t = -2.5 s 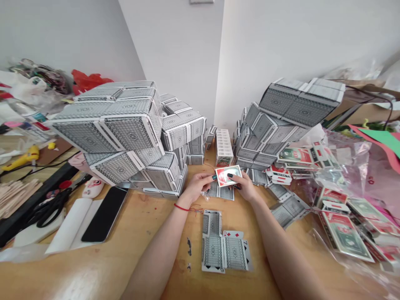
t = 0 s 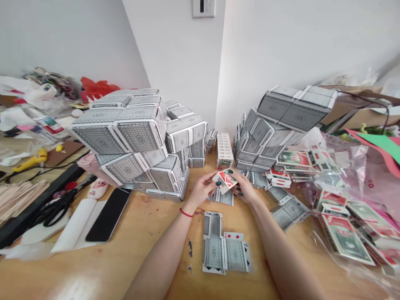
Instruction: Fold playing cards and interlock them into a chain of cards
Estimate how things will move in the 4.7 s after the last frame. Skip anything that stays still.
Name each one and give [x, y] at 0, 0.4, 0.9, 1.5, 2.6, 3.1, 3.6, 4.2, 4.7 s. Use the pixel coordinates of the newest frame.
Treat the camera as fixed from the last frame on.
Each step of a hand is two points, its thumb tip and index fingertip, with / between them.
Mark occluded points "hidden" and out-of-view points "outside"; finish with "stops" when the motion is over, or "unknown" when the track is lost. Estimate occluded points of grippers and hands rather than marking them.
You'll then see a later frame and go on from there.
red and green card box: [226, 180] [220, 179] [219, 179] [217, 179] [214, 180] [215, 176] [218, 173] [222, 170] [224, 167]
left hand: [220, 183]/[219, 173] [210, 175]/[213, 181] [210, 178]/[211, 183] [207, 177]/[209, 179] [203, 172]/[210, 173] [203, 178]/[204, 168] [204, 174]/[208, 176] [203, 174]/[212, 178] [218, 183]/[219, 182]
right hand: [232, 174]/[233, 182] [229, 172]/[231, 175] [219, 183]/[225, 166] [226, 188]/[223, 169] [220, 187]/[219, 172] [223, 181]/[221, 168] [227, 173]/[228, 164] [231, 170]/[231, 161] [221, 174]/[228, 159]

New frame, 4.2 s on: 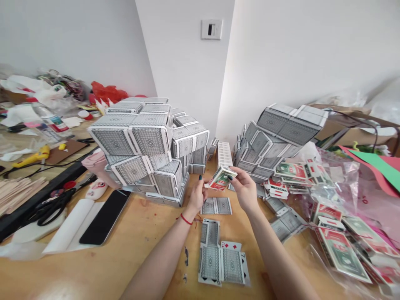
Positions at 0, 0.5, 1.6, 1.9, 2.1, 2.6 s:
red and green card box: [222, 178] [225, 175] [224, 179] [225, 179] [225, 178] [231, 176]
left hand: [203, 180]/[212, 185] [218, 190]/[219, 190] [215, 188]/[215, 183] [219, 191]/[216, 180] [218, 189]/[218, 184] [218, 189]/[217, 179]
right hand: [231, 177]/[231, 170] [221, 181]/[229, 167] [233, 176]/[232, 170] [233, 176]/[232, 170] [231, 177]/[230, 171] [242, 173]/[242, 167]

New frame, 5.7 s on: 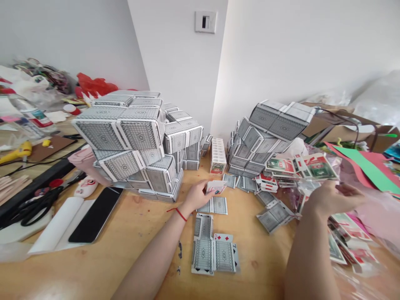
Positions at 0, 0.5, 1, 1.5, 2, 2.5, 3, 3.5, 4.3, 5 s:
deck of playing cards: [216, 187] [212, 187] [214, 182] [216, 183] [215, 186] [216, 187] [214, 185] [214, 180] [202, 179] [199, 177]
left hand: [214, 193]/[215, 188] [213, 193]/[215, 184] [211, 193]/[208, 172] [211, 194]/[214, 176] [215, 193]/[213, 186] [214, 193]/[214, 188] [211, 189]/[212, 185] [206, 184]/[205, 175] [196, 178]/[195, 168] [213, 200]/[213, 193]

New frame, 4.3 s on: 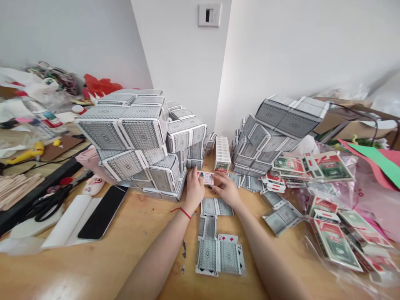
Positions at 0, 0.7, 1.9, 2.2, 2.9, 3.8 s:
playing card with colourful printed face: hidden [216, 176] [232, 176] [235, 171] [233, 176] hidden
chain of interlocked folded cards: [217, 207] [217, 207] [210, 190] [210, 188] [211, 190] [209, 195]
left hand: [200, 177]/[199, 167] [217, 200]/[218, 193] [209, 185]/[210, 179] [208, 183]/[210, 178] [208, 184]/[210, 179] [209, 186]/[212, 184]
right hand: [213, 187]/[212, 175] [222, 186]/[224, 170] [238, 178]/[236, 177] [241, 177]/[238, 179] [240, 178]/[241, 170] unknown

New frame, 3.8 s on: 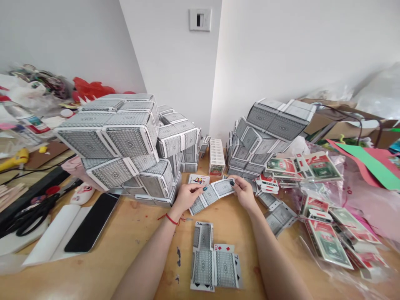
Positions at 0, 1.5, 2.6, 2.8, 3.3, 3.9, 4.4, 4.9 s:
playing card with colourful printed face: hidden [222, 191] [217, 192] [217, 189] [209, 187] [209, 194] [213, 187] [197, 176]
chain of interlocked folded cards: [204, 199] [204, 201] [205, 201] [205, 199] [203, 198] [203, 200] [207, 180] [197, 183]
left hand: [203, 190]/[206, 188] [205, 192]/[208, 192] [206, 192]/[209, 192] [207, 191]/[210, 192] [205, 189]/[208, 190] [203, 189]/[200, 194] [203, 187]/[196, 171] [197, 187]/[201, 175]

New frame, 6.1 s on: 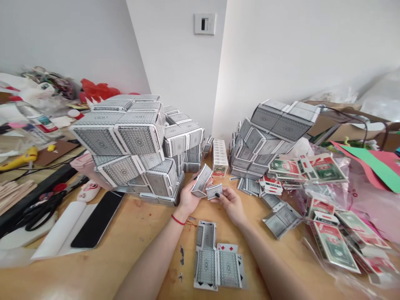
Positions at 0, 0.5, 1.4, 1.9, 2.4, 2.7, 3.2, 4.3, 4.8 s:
left hand: [198, 180]/[202, 171] [199, 181]/[203, 171] [203, 182]/[204, 173] [200, 181]/[202, 172] [202, 182]/[203, 173] [205, 182]/[205, 173] [206, 182]/[206, 175] stops
right hand: [219, 194]/[216, 191] [221, 194]/[220, 190] [217, 197]/[216, 195] [221, 194]/[220, 194] [218, 197]/[215, 194] [217, 197]/[214, 195] [216, 197]/[215, 195] [212, 199]/[211, 197] [212, 200]/[209, 199]

